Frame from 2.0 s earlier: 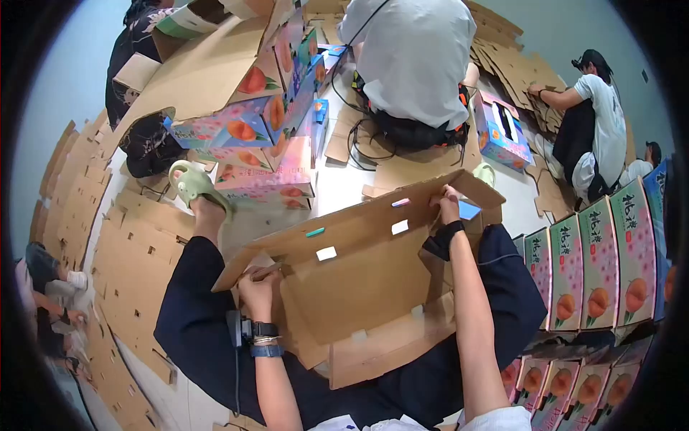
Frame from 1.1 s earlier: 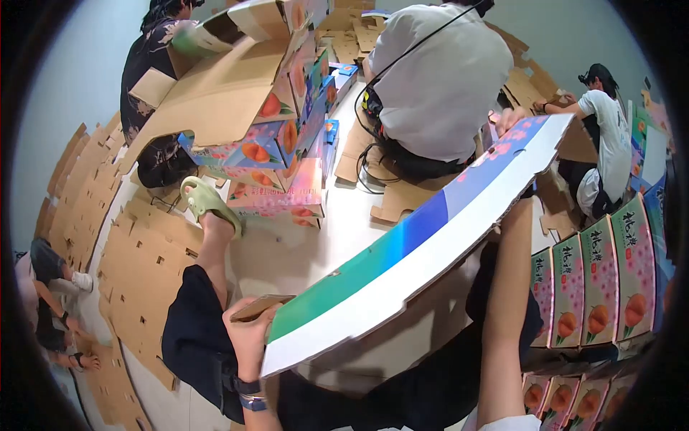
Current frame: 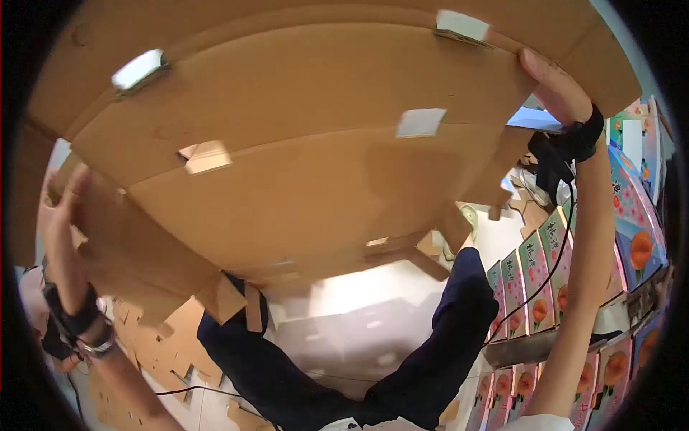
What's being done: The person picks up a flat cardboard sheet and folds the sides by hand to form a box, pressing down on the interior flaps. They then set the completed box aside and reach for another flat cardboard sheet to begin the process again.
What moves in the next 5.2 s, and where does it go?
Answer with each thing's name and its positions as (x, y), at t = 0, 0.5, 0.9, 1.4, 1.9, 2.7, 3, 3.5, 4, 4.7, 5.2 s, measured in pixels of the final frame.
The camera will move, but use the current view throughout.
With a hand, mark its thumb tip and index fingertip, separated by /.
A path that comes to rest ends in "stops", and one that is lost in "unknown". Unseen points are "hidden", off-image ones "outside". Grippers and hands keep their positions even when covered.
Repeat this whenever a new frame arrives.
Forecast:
unfolded cardboard peach box: (312, 178) (196, 196) (245, 243) (176, 247) (147, 306) (169, 317) (165, 308) stops
peach box with blue ends: (245, 132) (245, 132) (245, 132) (245, 132) (245, 132) (245, 132) (245, 132) (245, 132) (243, 154) (295, 194) (324, 219)
right hand: (529, 48)/(493, 31) (245, 53)/(233, 73) (244, 139)/(248, 146) (182, 111)/(185, 110) (183, 249)/(195, 244) (251, 287)/(246, 280) (252, 281)/(249, 277) (271, 151)/(275, 166) (267, 158)/(264, 167) (354, 187)/(357, 179) (422, 248)/(429, 233)

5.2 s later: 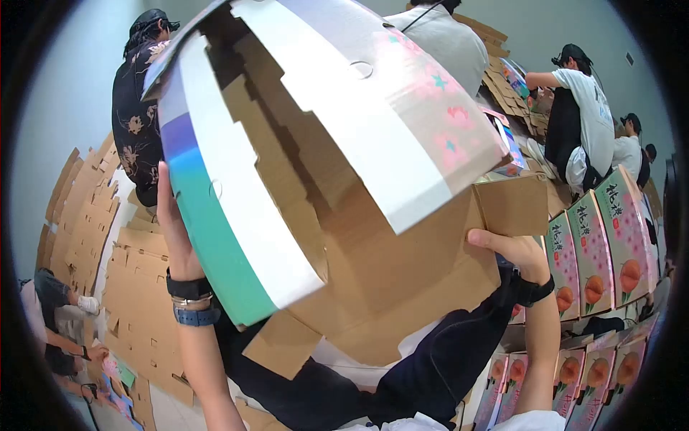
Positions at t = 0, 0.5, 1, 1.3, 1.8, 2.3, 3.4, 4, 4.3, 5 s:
peach box with blue ends: (334, 194) (295, 212) (327, 273) (359, 299) (361, 306) (358, 296) (357, 303) stops
left hand: (185, 190)/(191, 161) (163, 242)/(178, 224) (308, 330)/(286, 316) (342, 338)/(320, 332) (350, 349)/(335, 344) (326, 283)/(303, 266) (327, 276)/(306, 245) stops
right hand: (469, 237)/(471, 215) (417, 188)/(416, 177) (418, 232)/(417, 230) (430, 245)/(430, 247) (335, 233)/(331, 228) (342, 256)/(339, 246) (338, 252)/(338, 250) stops

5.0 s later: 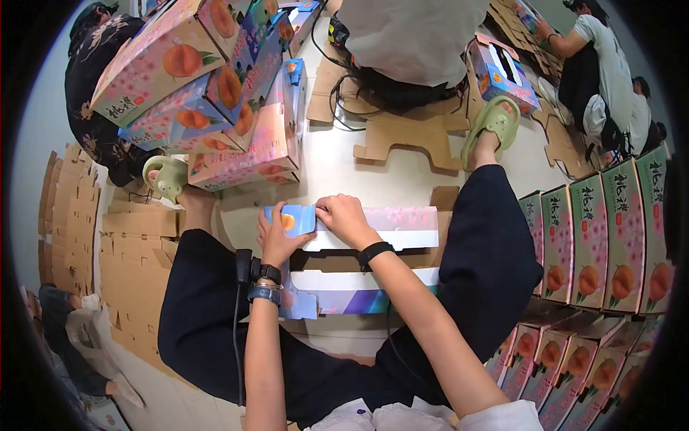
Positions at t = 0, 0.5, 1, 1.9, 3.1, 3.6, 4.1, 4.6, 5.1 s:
peach box with blue ends: (353, 261) (355, 264) (357, 266) (360, 264) (360, 253) (358, 253) (357, 254) (358, 256) (354, 276)
left hand: (313, 239)/(282, 204) (315, 240)/(284, 207) (314, 237)/(283, 206) (311, 231)/(284, 202) (329, 279)/(320, 262) (329, 276)/(319, 260) (330, 278)/(320, 261) (328, 282)/(317, 264) (321, 302)/(307, 292)
right hand: (317, 212)/(321, 211) (319, 214)/(323, 212) (316, 216)/(321, 213) (297, 197)/(291, 173) (327, 316)/(328, 306) (319, 316)/(323, 308) (312, 307)/(307, 303) (343, 242)/(334, 212) (349, 263)/(325, 244)

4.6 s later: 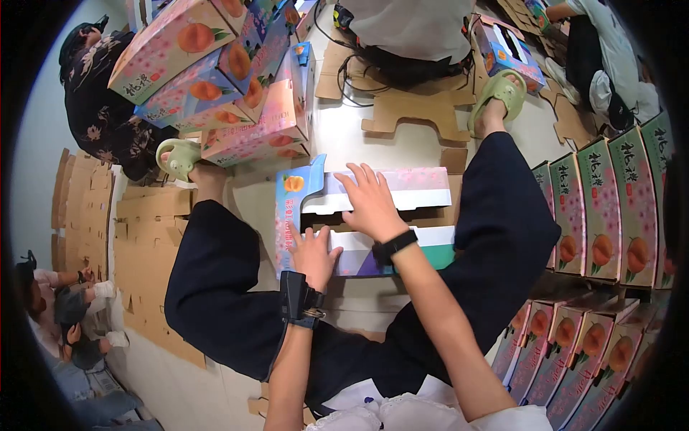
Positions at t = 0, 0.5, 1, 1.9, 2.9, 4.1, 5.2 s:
peach box with blue ends: (366, 221) (362, 242) (358, 253) (358, 229) (358, 227) (360, 240) (353, 236)
left hand: (337, 249)/(326, 230) (330, 270)/(316, 259) (291, 266)/(285, 255) (319, 220)/(317, 192) (285, 192)/(273, 162) (296, 283)/(283, 265) (255, 249)/(242, 249)
right hand: (350, 205)/(341, 174) (358, 229)/(334, 209) (353, 220)/(336, 210) (372, 183)/(373, 155) (404, 142)/(411, 118) (407, 272)/(407, 264) (281, 296)/(291, 287)

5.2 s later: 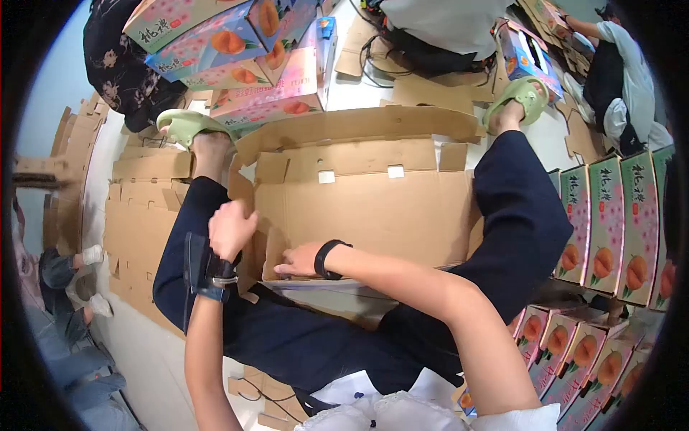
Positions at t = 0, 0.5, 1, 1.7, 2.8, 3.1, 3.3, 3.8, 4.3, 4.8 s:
peach box with blue ends: (361, 215) (351, 215) (359, 220) (368, 213) (373, 221) (373, 215) (371, 203) (358, 201) (357, 166) (342, 160)
left hand: (256, 217)/(241, 217) (235, 239)/(233, 234) (237, 217)/(236, 215) (243, 200)/(234, 197) (281, 152)/(277, 141) (264, 154)/(253, 157) (236, 142)/(220, 146) (227, 122)/(204, 125) (286, 29)/(268, 27) outside
right hand: (278, 271)/(288, 262) (259, 259)/(270, 253) (310, 235)/(315, 226) (453, 150)/(467, 148) (462, 167)/(469, 162) (471, 158)/(478, 154) (491, 147)/(492, 144) (481, 139)/(487, 137) (491, 133)/(496, 131) (489, 124)/(488, 120)

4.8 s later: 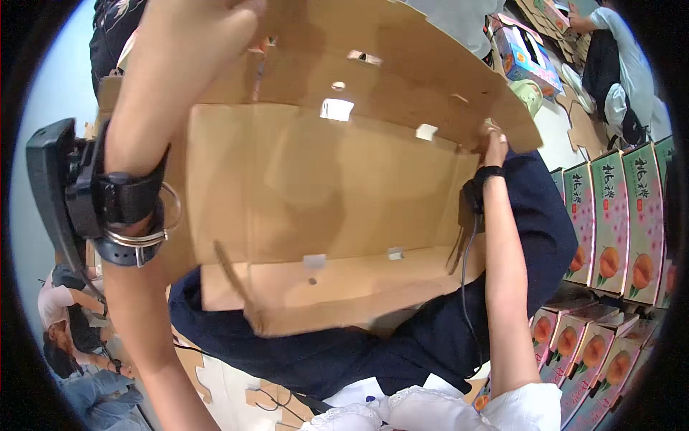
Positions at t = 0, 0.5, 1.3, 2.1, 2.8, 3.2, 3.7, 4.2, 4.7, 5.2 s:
peach box with blue ends: (339, 183) (195, 185) hidden (137, 313) (61, 340) (97, 262) (129, 259) stops
peach box with orange ends: (187, 21) (187, 21) (187, 21) (187, 21) (187, 21) (187, 21) (187, 21) (187, 21) (189, 10) outside
right hand: (489, 127)/(487, 123) (429, 94)/(424, 87) (88, 129)/(96, 134) (30, 230)/(47, 224) (50, 236)/(56, 244) (133, 211)/(149, 200) (131, 294)/(132, 291) (141, 76)/(136, 73) outside outside

